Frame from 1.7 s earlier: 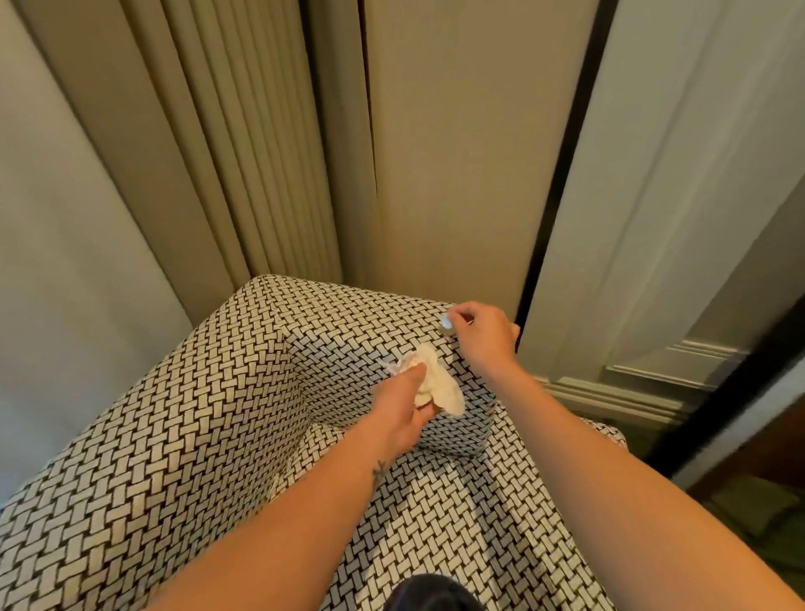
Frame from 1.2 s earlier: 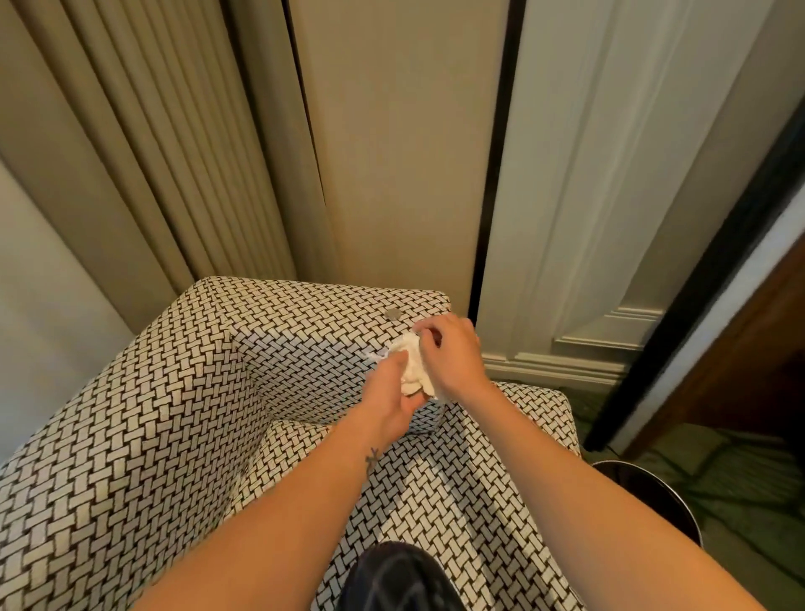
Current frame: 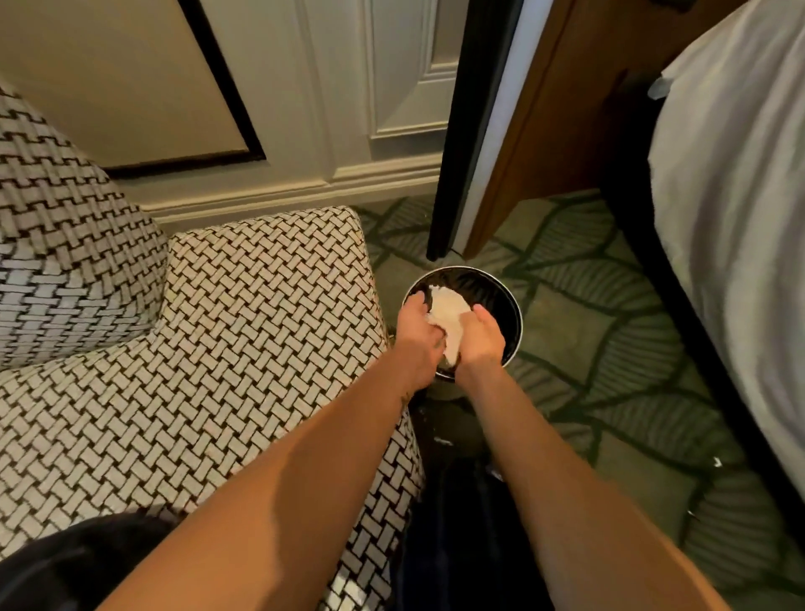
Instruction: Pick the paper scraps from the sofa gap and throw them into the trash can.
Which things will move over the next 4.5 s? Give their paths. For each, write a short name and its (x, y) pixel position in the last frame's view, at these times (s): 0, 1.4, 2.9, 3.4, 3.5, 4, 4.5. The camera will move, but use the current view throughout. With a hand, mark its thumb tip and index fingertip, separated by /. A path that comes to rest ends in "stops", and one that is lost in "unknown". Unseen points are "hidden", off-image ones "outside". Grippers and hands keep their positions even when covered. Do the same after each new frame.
large crumpled white tissue: (448, 320) (252, 494) hidden hidden hidden hidden hidden
left hand: (431, 299)/(447, 306) outside outside outside outside outside outside
right hand: (462, 318)/(463, 307) outside outside outside outside outside outside

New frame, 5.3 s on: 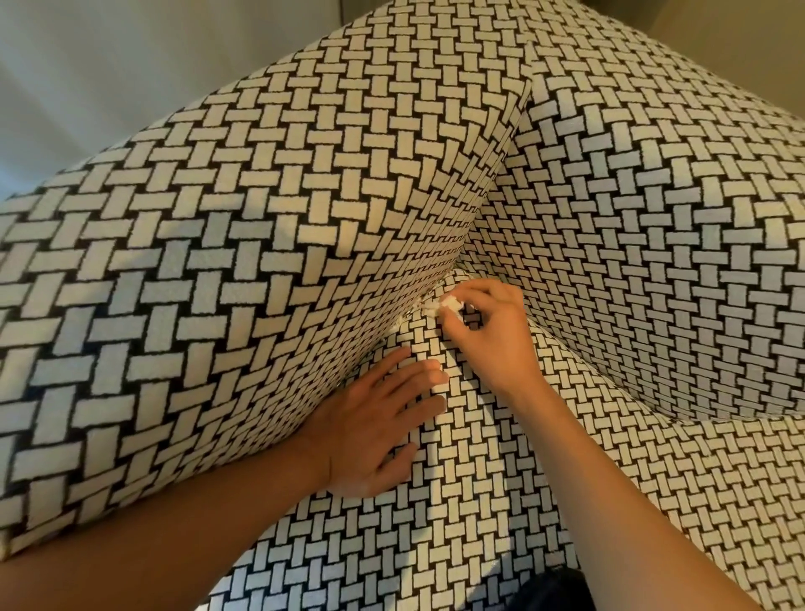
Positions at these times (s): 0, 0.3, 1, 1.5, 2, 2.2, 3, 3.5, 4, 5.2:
small twisted white paper scraps: (448, 305) (445, 351) (437, 349) (437, 349) (437, 349) (437, 349) (430, 346) (444, 360) stops
right hand: (441, 309)/(443, 298) (438, 371)/(437, 353) (410, 302)/(435, 296) (406, 306)/(416, 293) (403, 308)/(414, 295) (404, 304)/(416, 295) (418, 312)/(413, 313) (401, 316)/(422, 307) (395, 315)/(421, 301) (392, 317)/(418, 317)

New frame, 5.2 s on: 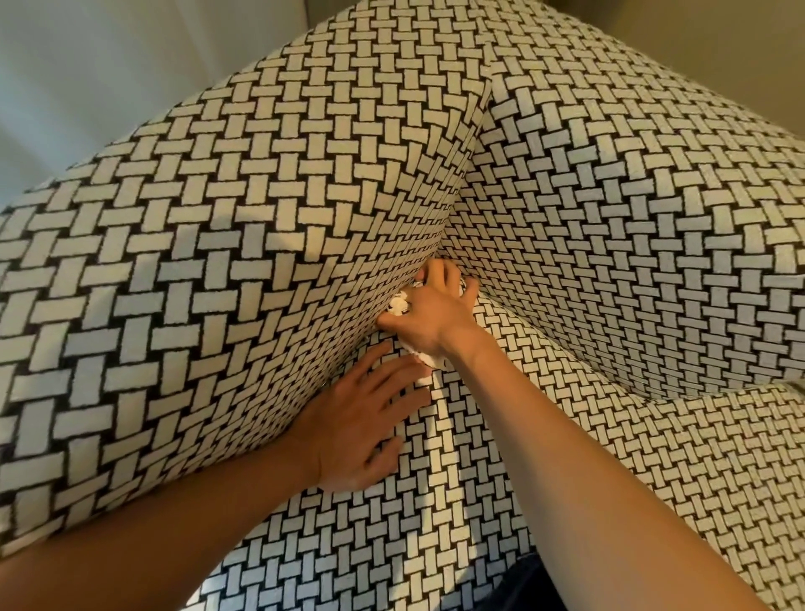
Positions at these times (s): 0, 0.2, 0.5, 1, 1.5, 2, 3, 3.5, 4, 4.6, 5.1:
small twisted white paper scraps: (425, 355) (425, 355) (415, 337) (434, 355) (422, 367) (422, 368) (420, 364) (421, 368) (423, 368) (428, 366) (445, 380)
silver coin: hidden hidden hidden (391, 313) (391, 313) (391, 313) (403, 315) (432, 311) (450, 324) (444, 370) (458, 357)
left hand: (403, 440)/(428, 391) (402, 439)/(426, 390) (402, 437)/(425, 391) (403, 436)/(426, 392) (402, 439)/(420, 378) (402, 441)/(425, 377) (401, 439)/(426, 378) (402, 439)/(426, 379) (402, 436)/(428, 373) (403, 435)/(433, 369) (404, 437)/(435, 381)
right hand: (373, 314)/(400, 313) (379, 312)/(397, 316) (392, 306)/(395, 312) (425, 354)/(413, 322) (432, 355)/(421, 323) (407, 322)/(414, 294) (408, 316)/(411, 320) (435, 313)/(437, 319) (453, 325)/(452, 329) (449, 370)/(447, 373) (463, 355)/(458, 358)

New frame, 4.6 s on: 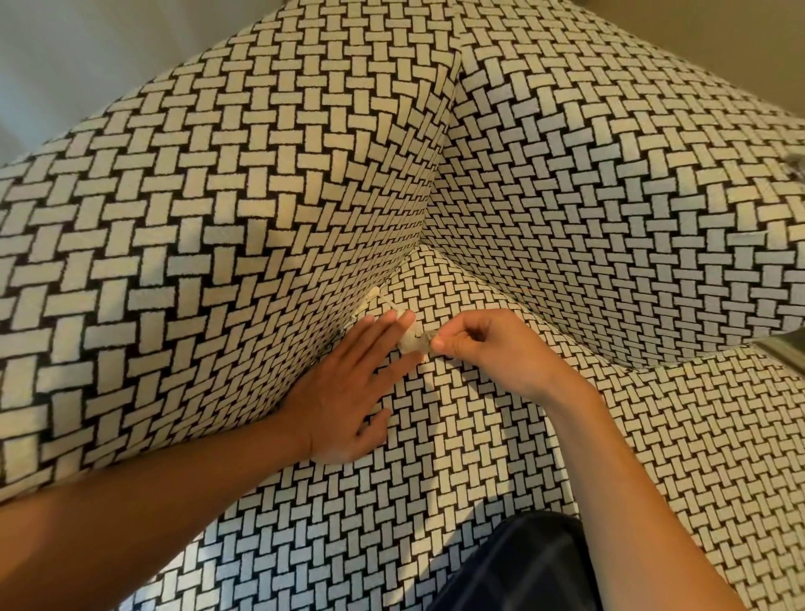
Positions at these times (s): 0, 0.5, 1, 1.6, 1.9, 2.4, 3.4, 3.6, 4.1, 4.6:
small twisted white paper scraps: (409, 336) (423, 347) (418, 349) (424, 355) (426, 357) (598, 288) (708, 244) (672, 258) outside outside
silver coin: (426, 341) (439, 328) (447, 308) (451, 316) (461, 330) (646, 269) outside outside outside outside
left hand: (390, 409)/(418, 345) (391, 411)/(421, 357) (386, 413)/(405, 364) (392, 410)/(409, 366) (415, 372)/(418, 370) (622, 262)/(629, 264) (711, 232)/(760, 244) (719, 234)/(761, 243) outside outside
right hand: (433, 343)/(430, 346) (445, 329)/(441, 332) (447, 309)/(453, 303) (445, 318)/(447, 309) (470, 329)/(466, 323) (660, 282)/(663, 263) outside outside outside outside

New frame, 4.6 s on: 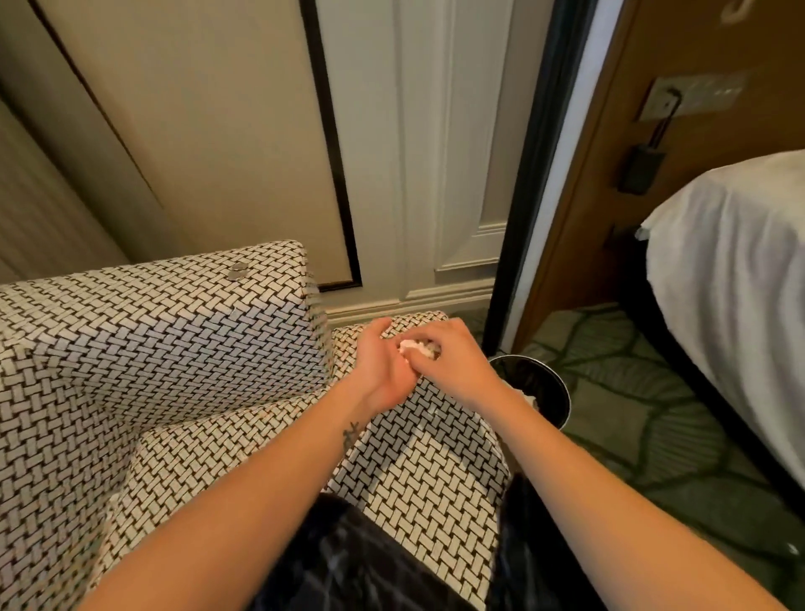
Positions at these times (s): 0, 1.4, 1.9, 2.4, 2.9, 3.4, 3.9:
left hand: (393, 318)/(431, 333) (435, 365)/(449, 371) (202, 465)/(234, 453) (92, 553)/(121, 534) (73, 576)/(124, 536) (74, 581)/(126, 536) (74, 580)/(131, 536)
right hand: (407, 350)/(398, 337) (475, 374)/(466, 373) (254, 432)/(246, 431) (120, 489)/(110, 494) (106, 507)/(107, 486) (89, 532)/(125, 488) (95, 530)/(115, 508)

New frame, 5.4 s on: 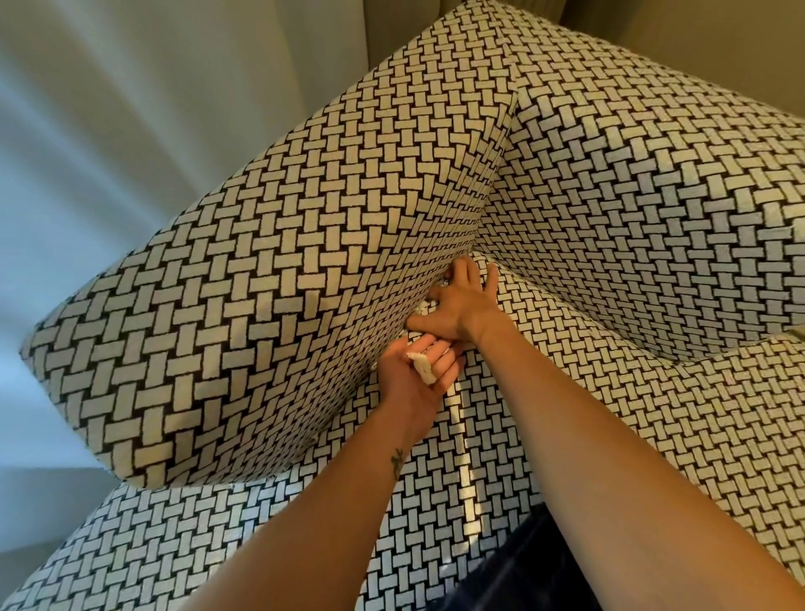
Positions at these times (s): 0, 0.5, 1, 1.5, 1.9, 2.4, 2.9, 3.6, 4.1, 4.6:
left hand: (407, 341)/(447, 339) (401, 336)/(444, 338) (403, 336)/(443, 333) (406, 336)/(446, 335) (405, 337)/(446, 335) (426, 335)/(447, 333) (432, 342)/(443, 338) (407, 336)/(443, 336) (406, 336)/(442, 333) (413, 318)/(450, 329)
right hand: (407, 321)/(426, 295) (414, 317)/(420, 313) (409, 316)/(423, 311) (423, 310)/(428, 317) (438, 309)/(442, 309) (452, 312)/(430, 325) (407, 318)/(425, 308) (422, 309)/(422, 307) (447, 316)/(439, 320) (424, 354)/(415, 337)

